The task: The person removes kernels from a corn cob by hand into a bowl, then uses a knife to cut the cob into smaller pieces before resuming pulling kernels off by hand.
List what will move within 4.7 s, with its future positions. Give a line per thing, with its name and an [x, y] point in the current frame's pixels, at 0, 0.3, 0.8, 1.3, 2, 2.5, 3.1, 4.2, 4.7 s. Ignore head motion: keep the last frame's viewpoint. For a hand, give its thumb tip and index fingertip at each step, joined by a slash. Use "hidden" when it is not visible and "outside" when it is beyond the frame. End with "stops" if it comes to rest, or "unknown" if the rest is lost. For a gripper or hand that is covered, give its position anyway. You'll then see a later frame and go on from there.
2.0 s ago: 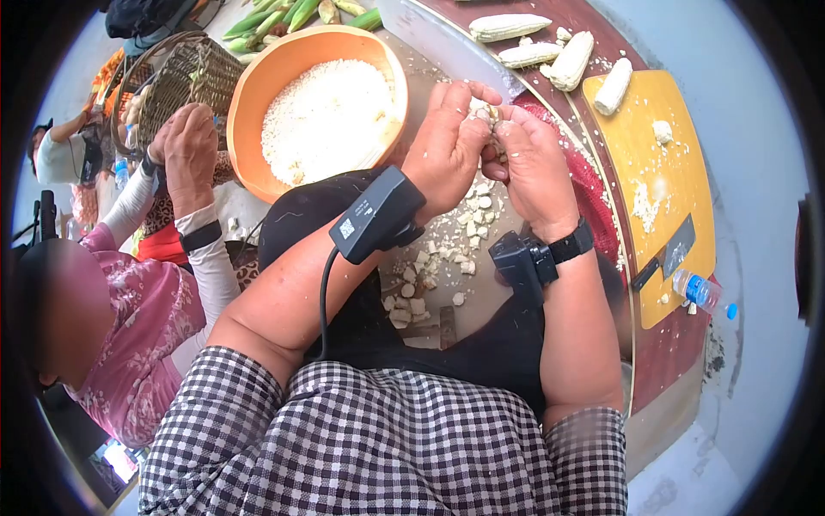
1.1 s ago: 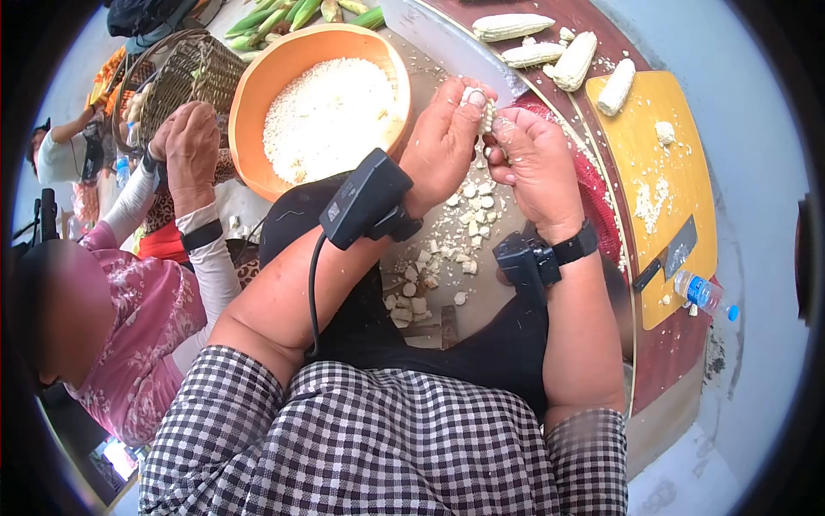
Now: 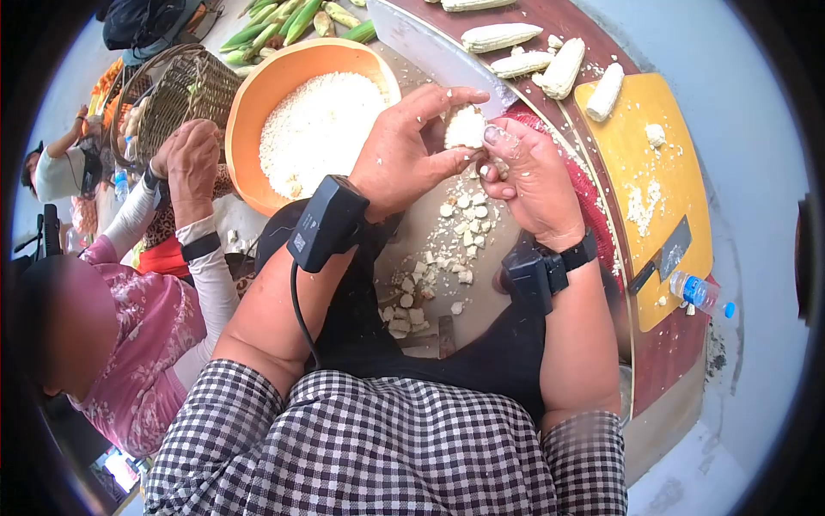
short white corn cob piece: [465, 128] [474, 142] [479, 143] [484, 155] [486, 154] [487, 152] [487, 158] [478, 137] [470, 137]
left hand: [461, 151]/[482, 100] [464, 157]/[494, 118] [467, 163]/[499, 124] [466, 168]/[502, 136] [465, 168]/[502, 137] [464, 164]/[503, 133] [464, 168]/[509, 136] [491, 162]/[504, 114] [472, 155]/[490, 118]
right hand: [493, 132]/[478, 134] [494, 144]/[484, 144] [510, 136]/[488, 138] [500, 150]/[488, 151] [502, 150]/[488, 149] [514, 146]/[494, 145] [509, 145]/[498, 157] [515, 136]/[497, 141] [500, 148]/[492, 142]

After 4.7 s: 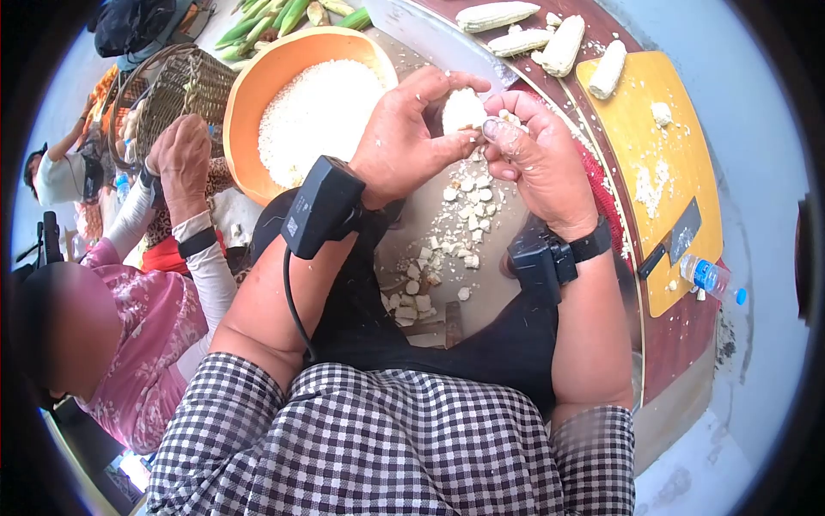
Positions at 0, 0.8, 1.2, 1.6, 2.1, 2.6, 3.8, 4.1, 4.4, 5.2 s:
short white corn cob piece: [463, 112] [466, 122] [466, 123] [464, 116] [463, 116] [467, 125] [463, 116] [452, 113] [452, 102] [296, 62]
left hand: [466, 131]/[483, 91] [467, 144]/[492, 101] [466, 142]/[492, 100] [469, 136]/[491, 94] [471, 136]/[490, 93] [468, 143]/[498, 97] [465, 138]/[492, 87] [458, 137]/[480, 82] [463, 119]/[466, 68] [318, 70]/[283, 23]
right hand: [493, 120]/[486, 115] [487, 116]/[480, 115] [485, 120]/[478, 111] [491, 111]/[484, 110] [492, 117]/[481, 111] [486, 116]/[478, 113] [494, 105]/[478, 89] [479, 99]/[467, 84] [497, 89]/[486, 76] [344, 50]/[326, 64]

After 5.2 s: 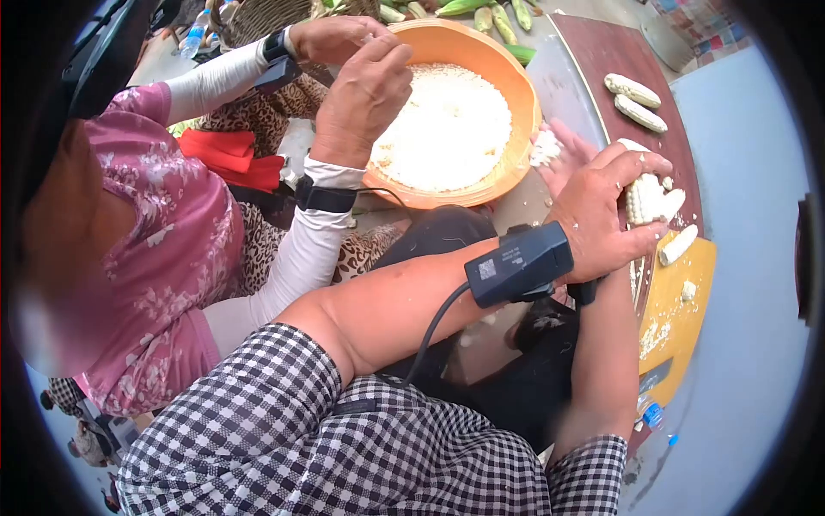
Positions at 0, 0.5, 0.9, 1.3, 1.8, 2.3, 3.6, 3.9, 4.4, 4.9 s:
short white corn cob piece: [644, 199] [648, 205] [646, 210] [653, 270] [662, 283] [663, 279] [663, 277] [668, 281] [664, 290] [667, 293]
left hand: [654, 228]/[665, 169] [648, 235]/[656, 180] [637, 240]/[664, 190] [636, 285]/[674, 259] [652, 298]/[680, 277] [658, 298]/[680, 269] [659, 294]/[678, 266] [664, 299]/[682, 269] [649, 301]/[682, 284] [654, 306]/[685, 287]
right hand: [586, 138]/[551, 123] [537, 158]/[519, 145] [667, 232]/[654, 219] [662, 287]/[658, 270] [663, 300]/[666, 286] [670, 294]/[668, 285] [675, 293]/[667, 282] [679, 295]/[670, 286] [672, 295]/[665, 288] [683, 297]/[670, 289]

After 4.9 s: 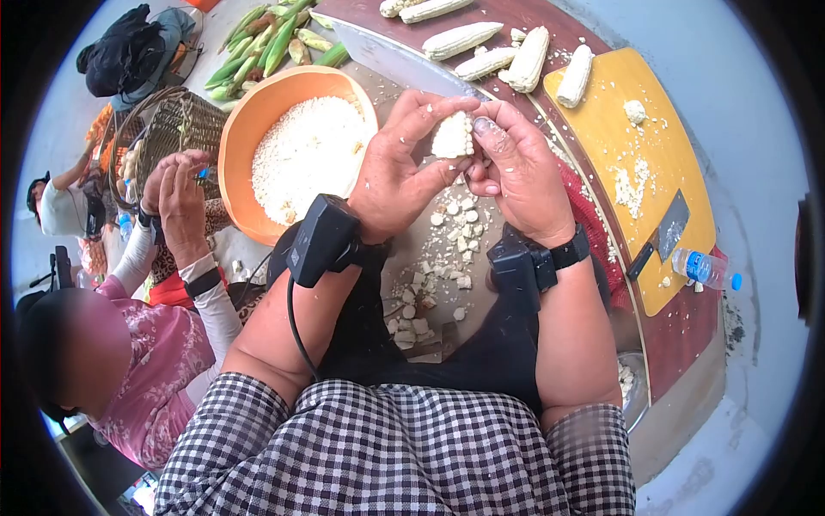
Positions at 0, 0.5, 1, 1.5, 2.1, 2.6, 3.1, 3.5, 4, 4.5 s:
short white corn cob piece: [452, 135] [453, 141] [451, 139] [450, 147] [448, 138] [456, 154] [455, 146] [455, 157] [451, 147] [453, 148]
left hand: [454, 163]/[473, 105] [466, 166]/[468, 107] [470, 166]/[472, 105] [451, 174]/[471, 118] [446, 167]/[470, 109] [447, 179]/[481, 123] [455, 173]/[469, 115] [448, 182]/[478, 126] [453, 171]/[472, 120] [464, 177]/[477, 122]
right hand: [486, 117]/[467, 126] [475, 127]/[462, 126] [480, 134]/[464, 123] [472, 148]/[458, 133] [478, 126]/[459, 123] [479, 141]/[459, 131] [484, 142]/[459, 122] [476, 158]/[453, 130] [471, 150]/[450, 130] [482, 140]/[456, 130]

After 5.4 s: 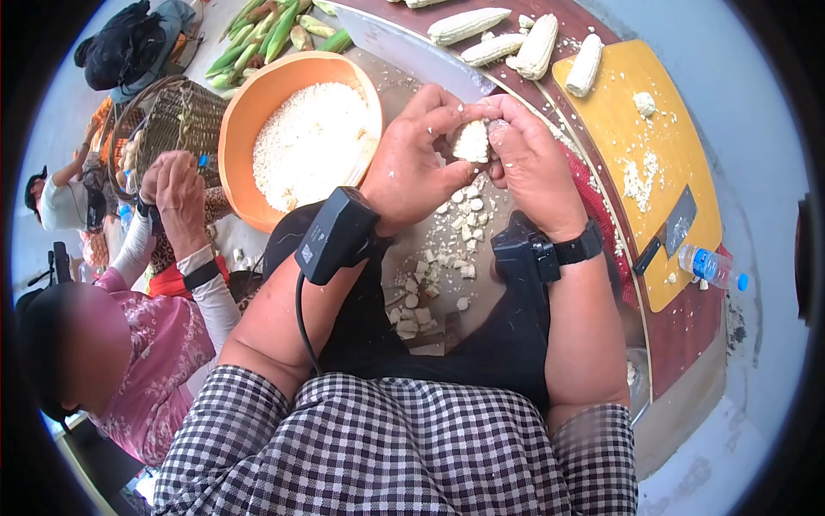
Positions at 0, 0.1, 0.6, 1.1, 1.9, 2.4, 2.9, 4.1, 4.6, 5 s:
left hand: [468, 166]/[493, 110] [469, 166]/[492, 108] [460, 174]/[492, 123] [462, 170]/[488, 117] [475, 170]/[492, 119] [472, 166]/[486, 116] [485, 167]/[498, 112] [464, 173]/[492, 123] stops
right hand: [489, 126]/[469, 117] [491, 129]/[471, 117] [486, 143]/[467, 125] [497, 140]/[465, 124] [492, 151]/[463, 127] [483, 148]/[461, 124] [491, 135]/[468, 119] [483, 146]/[461, 129] [499, 136]/[470, 121] [489, 135]/[464, 127]

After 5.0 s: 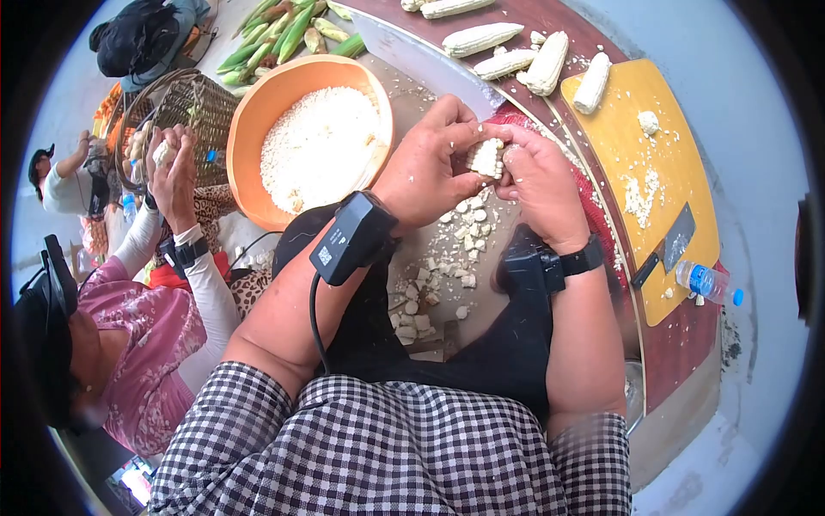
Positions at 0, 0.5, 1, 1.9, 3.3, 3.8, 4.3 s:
short white corn cob piece: [486, 157] [486, 156] [480, 138] [482, 142] [494, 142] [491, 135] [487, 139]
left hand: [479, 180]/[511, 132] [475, 179]/[507, 134] [490, 163]/[497, 122] [499, 167]/[498, 118] [506, 169]/[511, 116] [496, 163]/[504, 108] [499, 161]/[502, 113]
right hand: [501, 146]/[478, 137] [504, 137]/[478, 135] [498, 131]/[473, 133] [501, 125]/[478, 140] [526, 118]/[493, 124] [520, 121]/[495, 121] [499, 121]/[489, 132]

